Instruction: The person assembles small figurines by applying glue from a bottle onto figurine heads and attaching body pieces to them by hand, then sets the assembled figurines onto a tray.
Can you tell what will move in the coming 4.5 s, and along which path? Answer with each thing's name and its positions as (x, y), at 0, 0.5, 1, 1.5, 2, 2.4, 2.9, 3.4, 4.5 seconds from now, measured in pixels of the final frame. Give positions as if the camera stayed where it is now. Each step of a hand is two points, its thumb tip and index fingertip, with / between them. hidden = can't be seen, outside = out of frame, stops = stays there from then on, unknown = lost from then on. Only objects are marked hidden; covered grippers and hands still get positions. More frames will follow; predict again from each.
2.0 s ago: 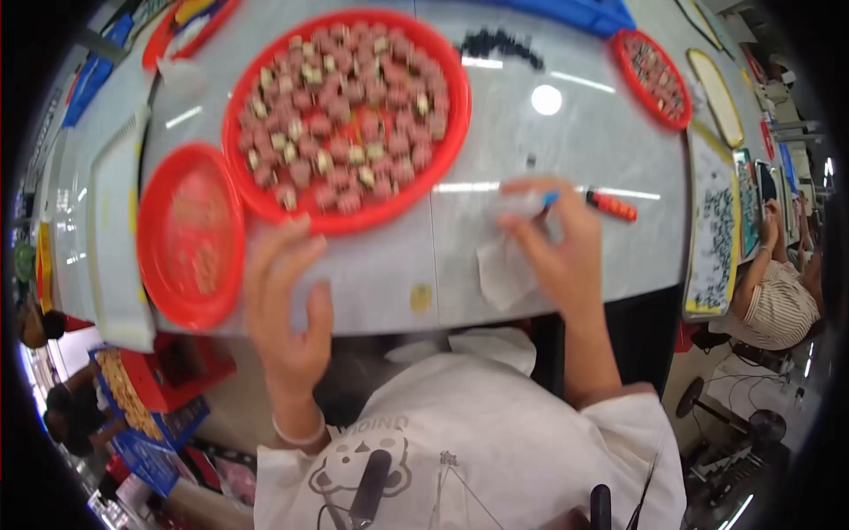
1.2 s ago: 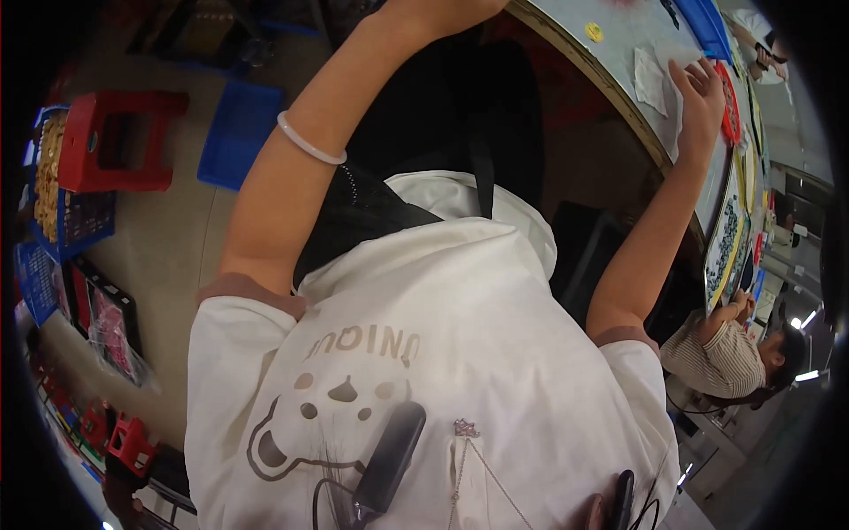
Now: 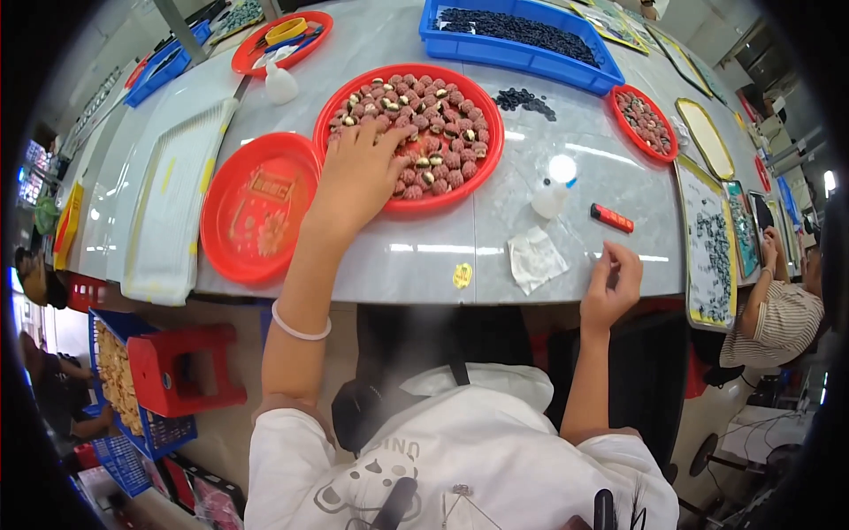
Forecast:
glue bottle with blue nozzle: (550, 199) (550, 199) (550, 199) (555, 204) (574, 199) (576, 206) (562, 210) (573, 217) (543, 198)
pink figurine head: hidden hidden hidden hidden (488, 234) (489, 235) (490, 233) (489, 233) (471, 240)
left hand: (402, 158)/(408, 135) (406, 165)/(406, 150) (437, 181)/(442, 165) (478, 259)/(482, 236) (486, 238)/(490, 228) (483, 238)/(489, 223) (491, 233)/(489, 221) (487, 233)/(487, 222) (470, 237)/(465, 227)
right hand: (611, 257)/(612, 247) (618, 283)/(617, 270) (617, 269)/(621, 256) (569, 225)/(584, 191) (589, 204)/(582, 189) (602, 229)/(594, 200) (587, 228)/(591, 198) (600, 251)/(607, 206) (726, 280)/(736, 279)

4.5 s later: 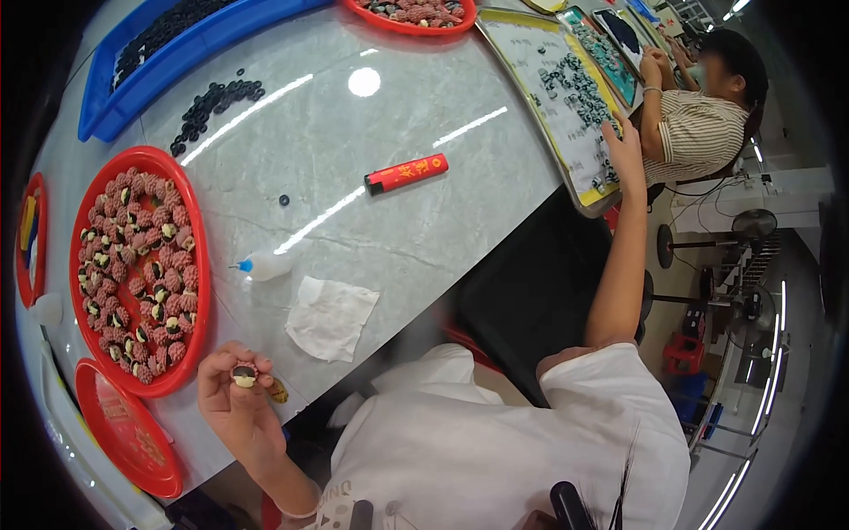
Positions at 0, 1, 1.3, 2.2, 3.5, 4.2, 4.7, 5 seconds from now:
metal tray with yellow-edged liner: (557, 103) (557, 103) (557, 103) (557, 103) (557, 103) (569, 112) (581, 112) (579, 103)
right hand: (609, 124)/(620, 116) (564, 76)/(553, 60) (545, 83)/(525, 68) (598, 122)/(588, 110) (605, 154)/(601, 139) (607, 172)/(607, 161) (545, 181)/(558, 162) (556, 182)/(562, 167)

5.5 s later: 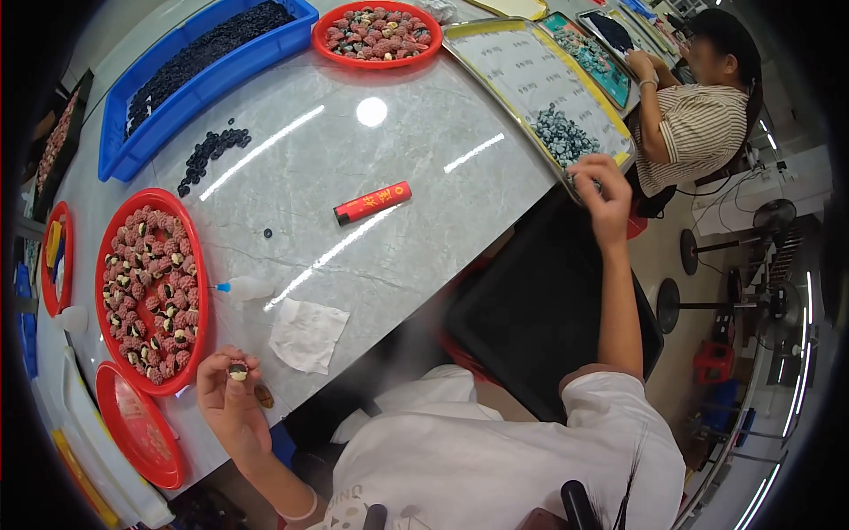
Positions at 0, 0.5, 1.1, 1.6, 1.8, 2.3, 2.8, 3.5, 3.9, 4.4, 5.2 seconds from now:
right hand: (582, 176)/(580, 165) (562, 136)/(563, 128) (570, 108)/(560, 93) (567, 133)/(549, 112) (555, 138)/(535, 122) (582, 148)/(589, 134) (618, 157)/(634, 155) (617, 163)/(627, 158) (567, 134)/(576, 120) (562, 129)/(567, 118) (552, 133)/(559, 128)

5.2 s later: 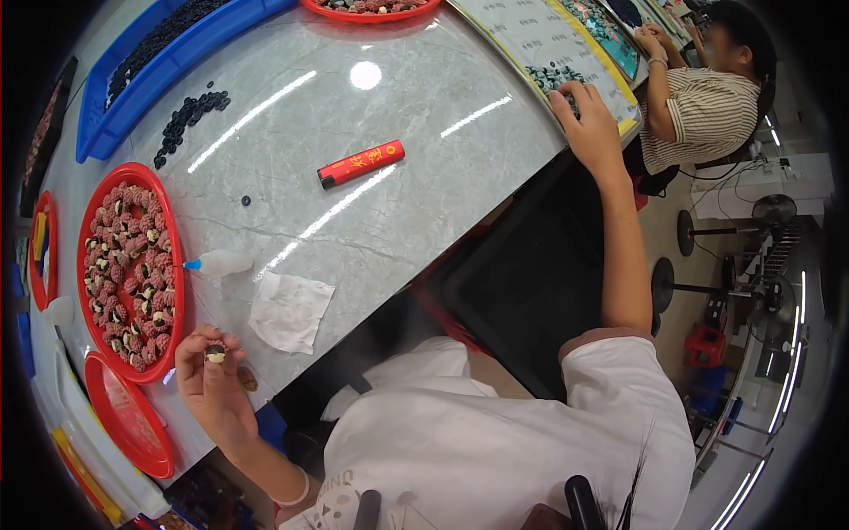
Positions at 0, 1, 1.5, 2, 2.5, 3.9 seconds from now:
handful of grey-green body pieces: (572, 103) (567, 74) (500, 77) (420, 91) stops
handful of grey-green body pieces: hidden hidden hidden (564, 97) (551, 92) (570, 118)
right hand: (561, 99)/(567, 94) (562, 43)/(545, 52) (392, 84)/(399, 75) (564, 52)/(557, 43) (545, 100)/(546, 74) (560, 122)/(567, 104)

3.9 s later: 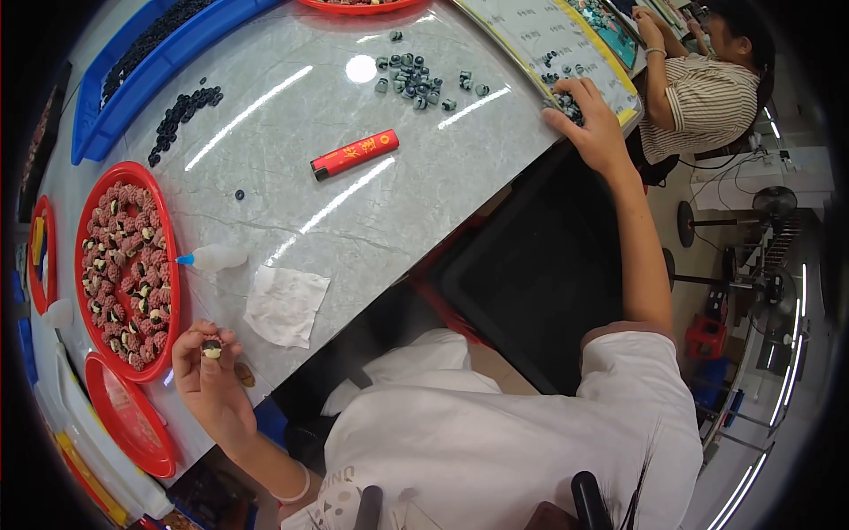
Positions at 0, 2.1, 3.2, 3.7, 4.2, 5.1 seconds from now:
handful of grey-green body pieces: (568, 106) (426, 78) hidden hidden hidden hidden
handful of grey-green body pieces: hidden hidden (580, 132) (580, 130) (589, 122) (597, 97)
right hand: (558, 110)/(565, 93) (439, 52)/(432, 37) (561, 130)/(568, 102) (563, 124)/(572, 111) (574, 106)/(575, 106) (577, 81)/(578, 90)

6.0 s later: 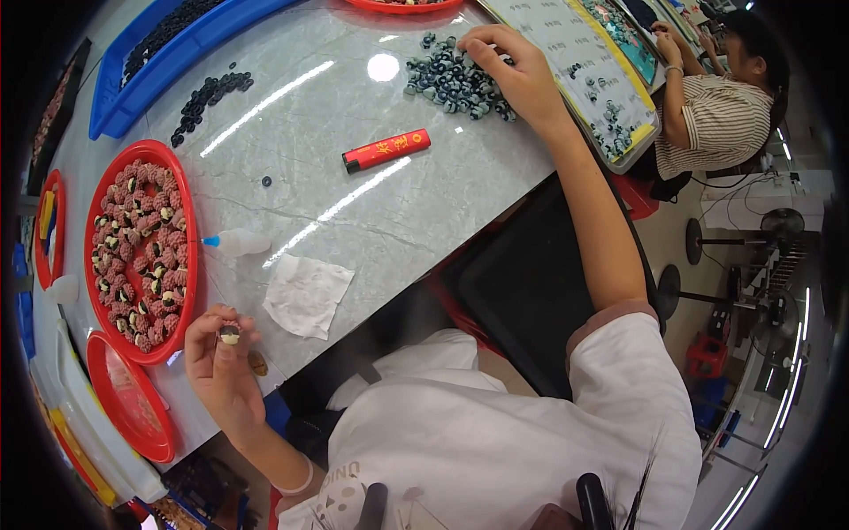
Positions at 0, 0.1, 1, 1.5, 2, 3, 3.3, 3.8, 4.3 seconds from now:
handful of grey-green body pieces: hidden hidden hidden hidden (614, 142) (603, 145) (606, 143) (608, 129) (618, 118)
right hand: (475, 50)/(472, 43) (476, 55)/(476, 42) (606, 120)/(595, 101) (598, 117)/(585, 100) (625, 119)/(622, 106) (593, 137)/(597, 132) (596, 134)/(598, 132) (595, 122)/(595, 126) (603, 110)/(600, 122)

